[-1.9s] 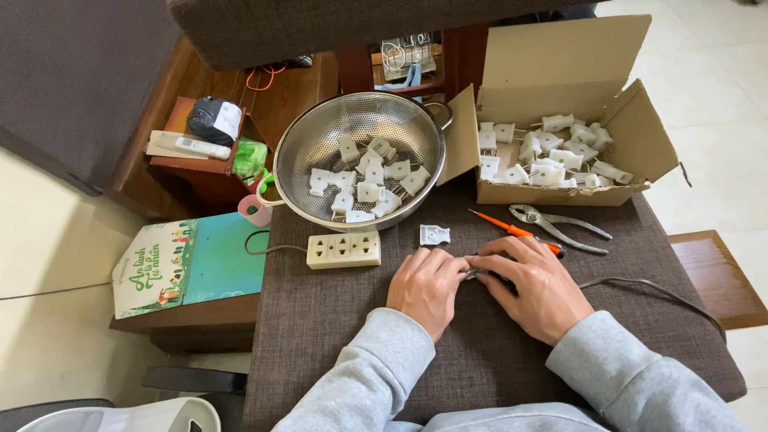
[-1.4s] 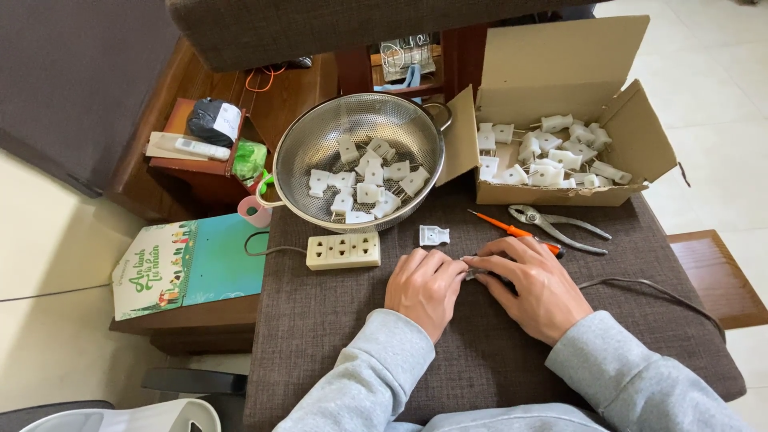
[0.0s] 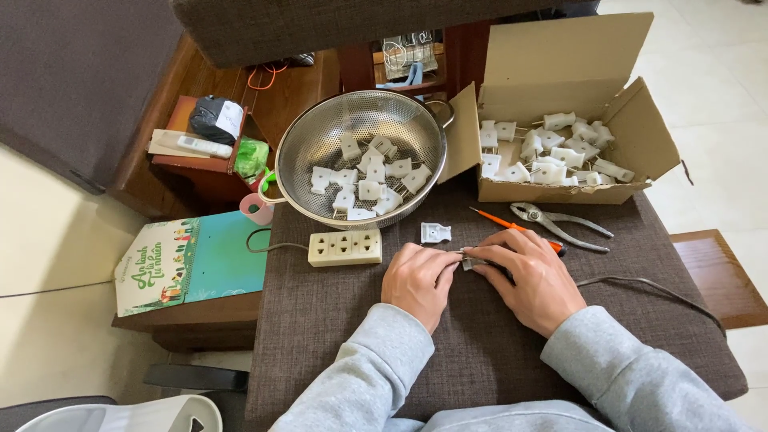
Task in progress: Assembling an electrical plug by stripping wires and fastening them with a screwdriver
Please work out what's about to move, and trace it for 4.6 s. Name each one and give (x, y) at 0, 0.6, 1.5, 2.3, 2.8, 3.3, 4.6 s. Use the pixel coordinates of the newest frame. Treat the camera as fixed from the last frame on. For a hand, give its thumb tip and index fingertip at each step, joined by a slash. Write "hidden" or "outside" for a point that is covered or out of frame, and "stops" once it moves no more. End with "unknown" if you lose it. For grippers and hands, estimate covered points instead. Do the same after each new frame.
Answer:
left hand: (453, 262)/(459, 260) (454, 267)/(459, 268) (465, 274)/(460, 276) (469, 271)/(462, 273) (468, 266)/(467, 267) (470, 267)/(466, 267) (461, 267)/(460, 269)
right hand: (477, 266)/(473, 256) (477, 266)/(474, 257) (479, 267)/(475, 260) (488, 268)/(483, 259) (498, 257)/(490, 253) (510, 273)/(496, 266) (480, 271)/(470, 263)

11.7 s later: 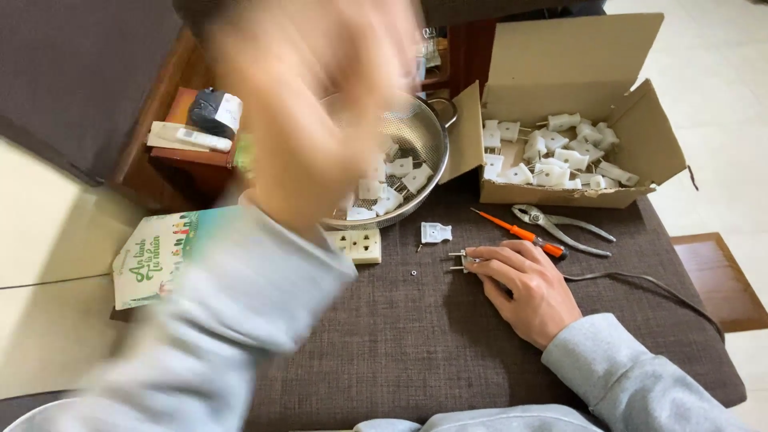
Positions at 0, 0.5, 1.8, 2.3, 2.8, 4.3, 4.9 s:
left hand: (413, 101)/(434, 129) (474, 282)/(477, 266) (468, 272)/(468, 267) (465, 272)/(468, 267) (464, 273)/(465, 273) (465, 277)/(464, 275) (472, 283)/(466, 275)

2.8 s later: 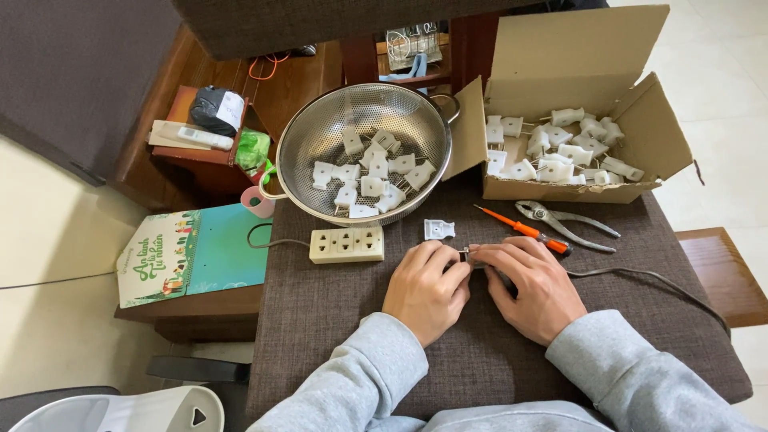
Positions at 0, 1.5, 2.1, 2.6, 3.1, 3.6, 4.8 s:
white two-pin plug body with cord: (470, 258) (476, 260) (478, 262) (478, 269) (478, 276) (478, 274) (481, 270)
white plug cover half: (439, 229) (439, 229) (448, 231) (454, 241) (461, 241) (472, 244) (484, 252)
right hand: (488, 269)/(472, 256) (487, 268)/(476, 252) (488, 269)/(478, 254) (485, 266)/(477, 249) (478, 266)/(469, 247) (482, 265)/(482, 252) (496, 261)/(486, 244)

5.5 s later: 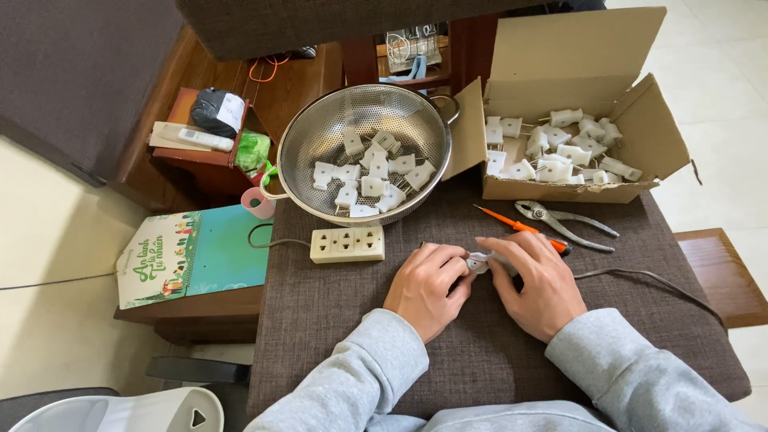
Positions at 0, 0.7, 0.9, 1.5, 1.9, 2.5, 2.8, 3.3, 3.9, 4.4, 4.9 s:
white plug cover half: (481, 258) (506, 252) (505, 249) (499, 244) (482, 258) (483, 263) (481, 263) (476, 259) stops
right hand: (493, 262)/(484, 245) (515, 251)/(500, 229) (513, 251)/(503, 223) (502, 253)/(497, 230) (485, 266)/(481, 249) (482, 271)/(478, 257) (482, 269)/(476, 257) (481, 269)/(478, 264) (477, 272)/(474, 268) stops

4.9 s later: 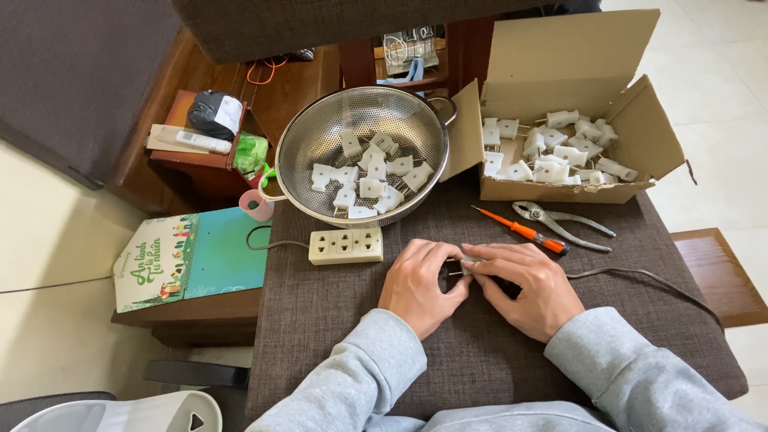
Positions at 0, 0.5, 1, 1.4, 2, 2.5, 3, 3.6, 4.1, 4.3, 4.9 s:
white two-pin plug body with cord: (468, 266) (476, 266) (475, 266) (469, 264) (469, 264) (469, 265) (470, 265) (464, 277) stops
white plug cover half: (470, 262) (478, 263) (478, 263) (470, 263) (470, 263) (470, 264) (471, 264) (465, 277) stops
left hand: (466, 278)/(459, 263) (468, 276)/(466, 265) (466, 273)/(472, 269) (463, 277)/(464, 249) (425, 286)/(430, 262) (416, 283)/(428, 260) (415, 279)/(432, 261) (447, 282)/(442, 258) (459, 299)/(460, 277) (454, 293)/(459, 278) (454, 293)/(457, 276)
right hand: (476, 274)/(469, 271) (500, 273)/(477, 257) (502, 270)/(479, 254) (480, 271)/(478, 259) (481, 271)/(476, 261) (480, 270)/(476, 261) (481, 271)/(477, 262) (475, 284)/(473, 275) stops

